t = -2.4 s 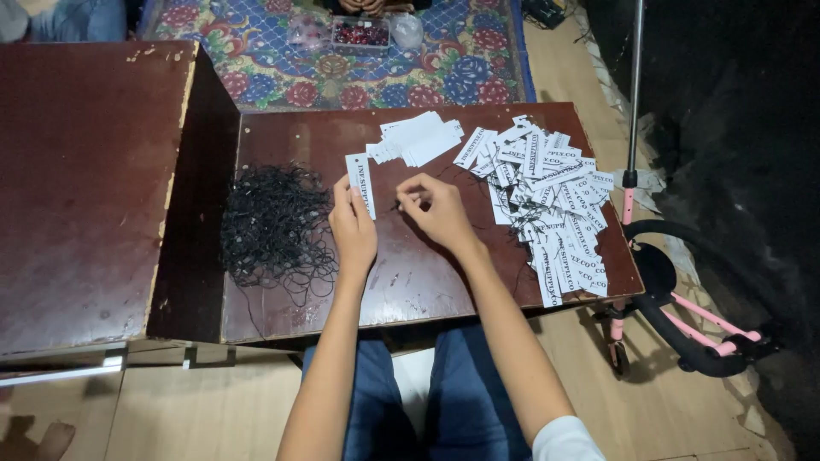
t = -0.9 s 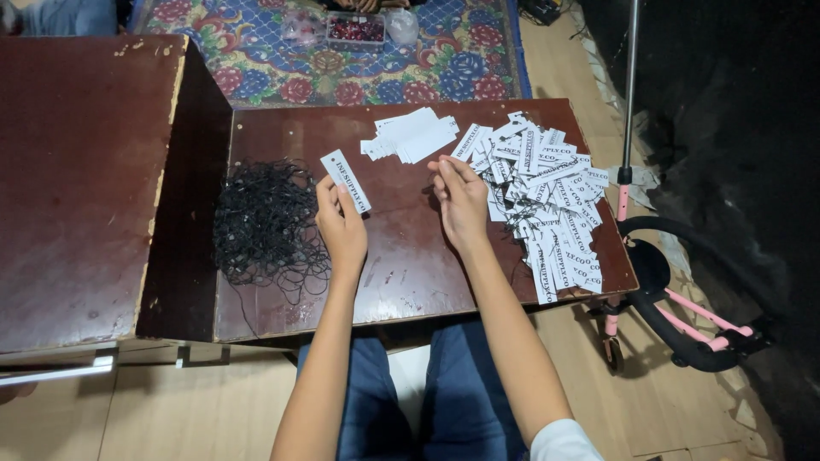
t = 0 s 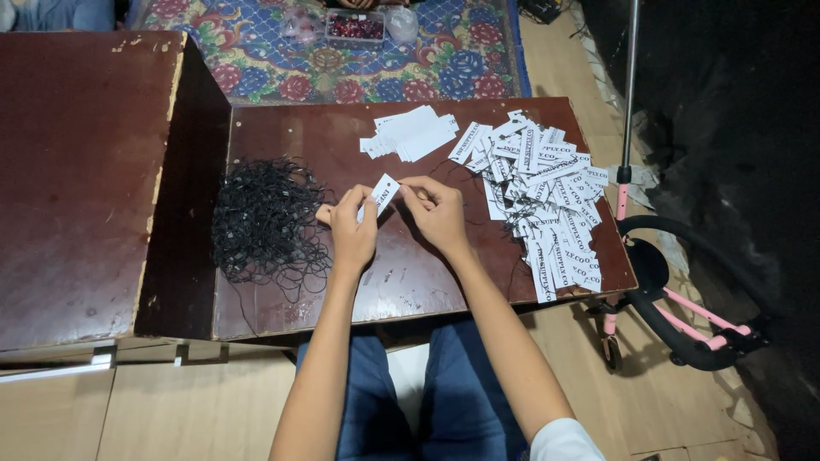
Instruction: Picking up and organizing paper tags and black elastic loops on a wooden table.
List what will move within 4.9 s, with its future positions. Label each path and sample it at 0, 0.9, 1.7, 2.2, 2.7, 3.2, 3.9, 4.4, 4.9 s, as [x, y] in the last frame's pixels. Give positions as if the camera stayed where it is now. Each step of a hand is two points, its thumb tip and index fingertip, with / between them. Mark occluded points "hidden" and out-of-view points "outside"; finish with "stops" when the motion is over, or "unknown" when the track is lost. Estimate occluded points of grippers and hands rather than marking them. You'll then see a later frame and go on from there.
white printed paper tag: [378, 199] [383, 199] [385, 201] [387, 203] [386, 203] [387, 201] [392, 194] [400, 177] [420, 171]
black elastic loop: [404, 191] [406, 192] [401, 192] [397, 189] [377, 181] [368, 185] [365, 183] [386, 178] [414, 182]
left hand: [371, 199]/[379, 204] [384, 190]/[386, 201] [391, 193]/[396, 189] [384, 189]/[386, 190] [349, 182]/[351, 184] [321, 185]/[323, 184] [299, 189]/[303, 185] [344, 183]/[344, 181] [385, 197]/[381, 180]
right hand: [400, 188]/[396, 183] [403, 195]/[394, 187] [404, 193]/[395, 193] [403, 192]/[397, 191] [406, 185]/[401, 189] [409, 183]/[403, 188] [417, 180]/[409, 186] [430, 169]/[421, 169] [454, 160]/[443, 159]

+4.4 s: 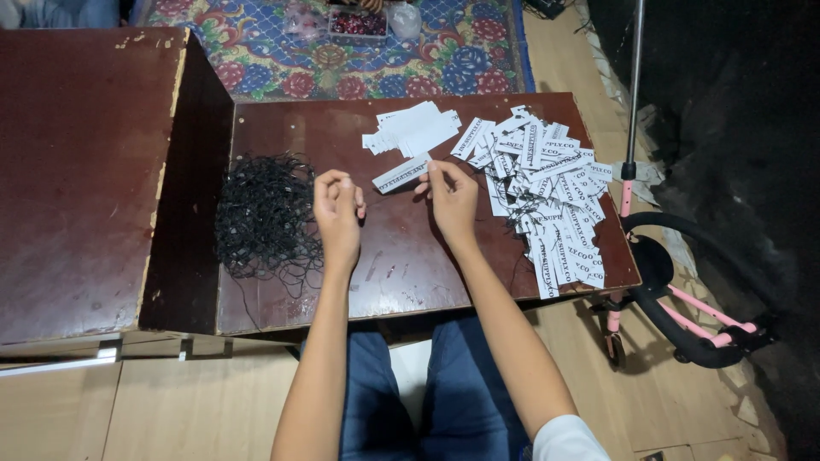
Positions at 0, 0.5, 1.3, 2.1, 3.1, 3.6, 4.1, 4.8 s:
white printed paper tag: [402, 173] [423, 167] [392, 202] [363, 183] [374, 174] [399, 167] [405, 175] [402, 177]
black elastic loop: [388, 174] [416, 178] [395, 192] [374, 193] [386, 198] [398, 175] [403, 178] [405, 177]
left hand: [346, 179]/[346, 177] [387, 193]/[383, 176] [394, 193]/[387, 173] [349, 176]/[337, 173] [369, 179]/[323, 167] [389, 187]/[392, 176] [383, 187]/[392, 180] [388, 193]/[389, 180]
right hand: [432, 166]/[423, 166] [456, 156]/[445, 156] [403, 178]/[396, 178] [394, 199]/[390, 187] [406, 189]/[408, 184] [389, 201]/[391, 198] [406, 182]/[409, 178] [420, 171]/[425, 167]

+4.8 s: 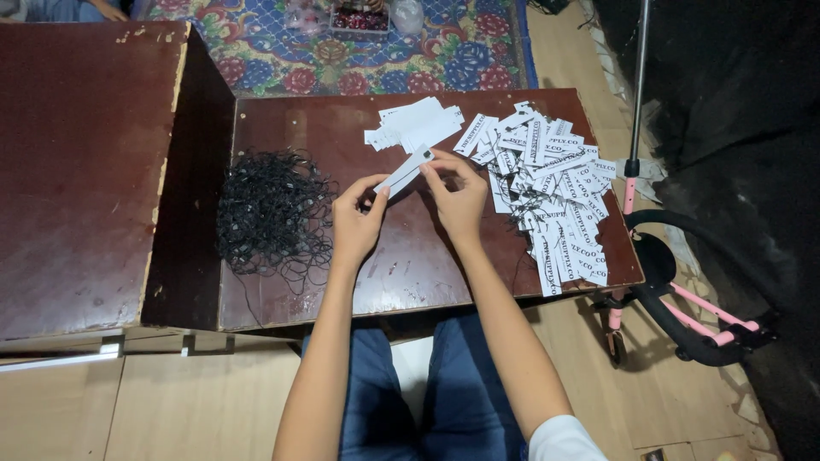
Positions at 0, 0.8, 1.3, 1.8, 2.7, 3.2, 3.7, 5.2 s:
white printed paper tag: [404, 173] [399, 173] [399, 175] [400, 176] [392, 178] [459, 150] [556, 148] hidden
black elastic loop: [406, 173] [399, 178] [399, 175] [399, 175] [392, 174] [462, 151] hidden hidden
left hand: [389, 189]/[391, 176] [373, 181]/[378, 175] [373, 183]/[377, 175] [371, 185]/[375, 172] [365, 177]/[356, 168] [351, 173]/[352, 168] [379, 185]/[386, 180] [390, 170]/[396, 156]
right hand: [422, 167]/[426, 163] [420, 171]/[421, 159] [425, 167]/[423, 162] [427, 175]/[430, 161] [420, 174]/[424, 158] [487, 156]/[494, 142] [572, 165]/[576, 155] [439, 153]/[439, 155]

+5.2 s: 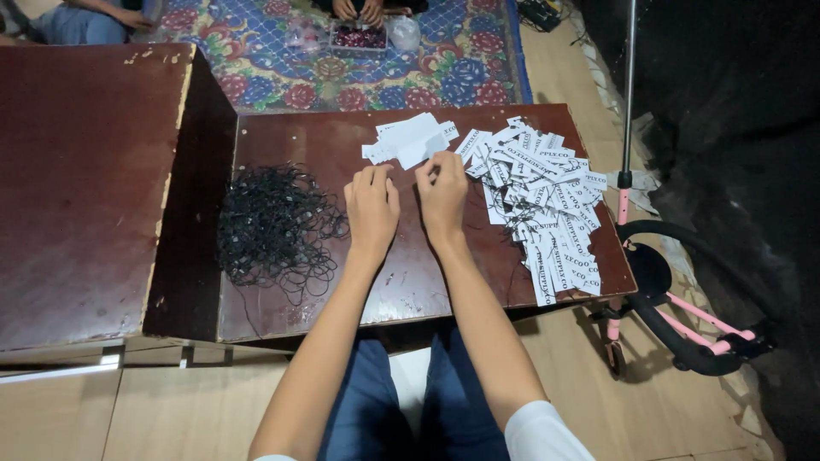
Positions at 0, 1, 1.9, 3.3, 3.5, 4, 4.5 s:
white printed paper tag: [423, 149] [331, 163] [343, 163] [329, 170] [301, 175] [360, 168] [375, 175]
black elastic loop: hidden [369, 205] [393, 181] [411, 158] [409, 158] [409, 157] [395, 163]
left hand: [386, 183]/[392, 169] [337, 175]/[301, 161] [344, 173]/[327, 149] [333, 181]/[311, 160] [315, 188]/[283, 177] [359, 179]/[348, 158] [373, 173]/[385, 159]
right hand: [433, 166]/[433, 168] [362, 224]/[362, 211] [396, 171]/[392, 172] [414, 158]/[412, 161] [410, 163]/[410, 165] [412, 162]/[411, 162] [398, 168]/[402, 160]

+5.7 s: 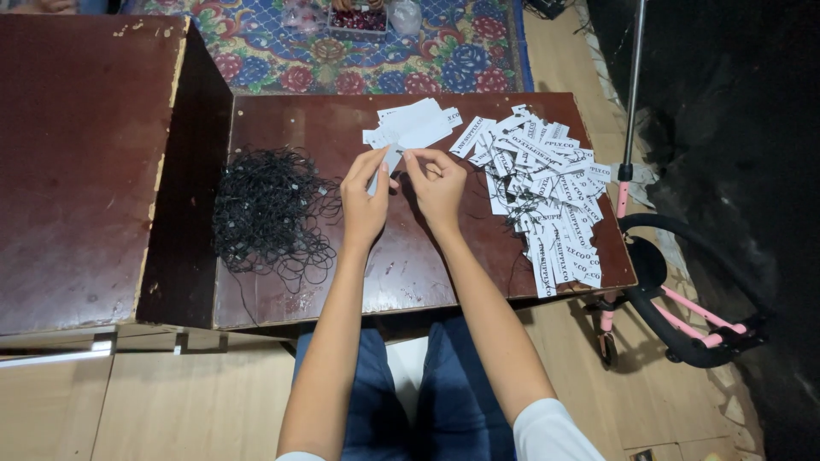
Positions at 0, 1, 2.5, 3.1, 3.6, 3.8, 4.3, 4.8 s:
white printed paper tag: [384, 168] [396, 179] [408, 161] [412, 155] [423, 154] [423, 151] [403, 150] [392, 154]
black elastic loop: [401, 152] [400, 156] [394, 154] [416, 161] [423, 156] [423, 154] [408, 140] [397, 161]
left hand: [383, 163]/[392, 145] [395, 165]/[395, 151] [365, 160]/[368, 156] [398, 177]/[397, 162] [401, 176]/[398, 172] [399, 175]/[391, 162] [389, 171]/[388, 161] [394, 168]/[396, 160]
right hand: [407, 156]/[409, 152] [408, 155]/[405, 157] [434, 146]/[425, 145] [438, 141]/[432, 138] [448, 141]/[441, 137] [453, 139]/[443, 136] [401, 169]/[390, 154] [406, 158]/[400, 146]

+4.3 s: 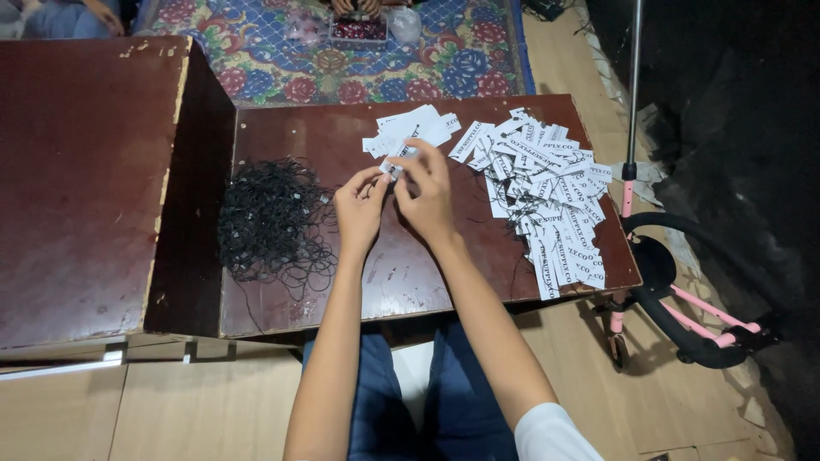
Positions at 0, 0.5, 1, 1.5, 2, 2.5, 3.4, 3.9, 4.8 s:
white printed paper tag: [401, 156] [390, 161] [406, 155] [407, 161] [406, 163] [409, 164] [458, 153] [533, 155] [530, 159]
black elastic loop: [406, 146] [395, 167] [406, 159] [407, 160] [406, 163] [409, 163] [460, 152] hidden hidden
left hand: [389, 177]/[387, 167] [393, 174]/[394, 167] [388, 175]/[387, 170] [389, 177]/[381, 175] [391, 177]/[382, 177] [385, 181]/[389, 172] [347, 178]/[340, 161] [341, 179]/[336, 167] [334, 181]/[341, 167]
right hand: [400, 175]/[388, 160] [404, 164]/[397, 153] [424, 152]/[432, 141] [423, 152]/[430, 142] [430, 148]/[432, 143] [430, 145]/[432, 138] [487, 135]/[493, 129] [555, 153]/[560, 149] [391, 162]/[398, 151]

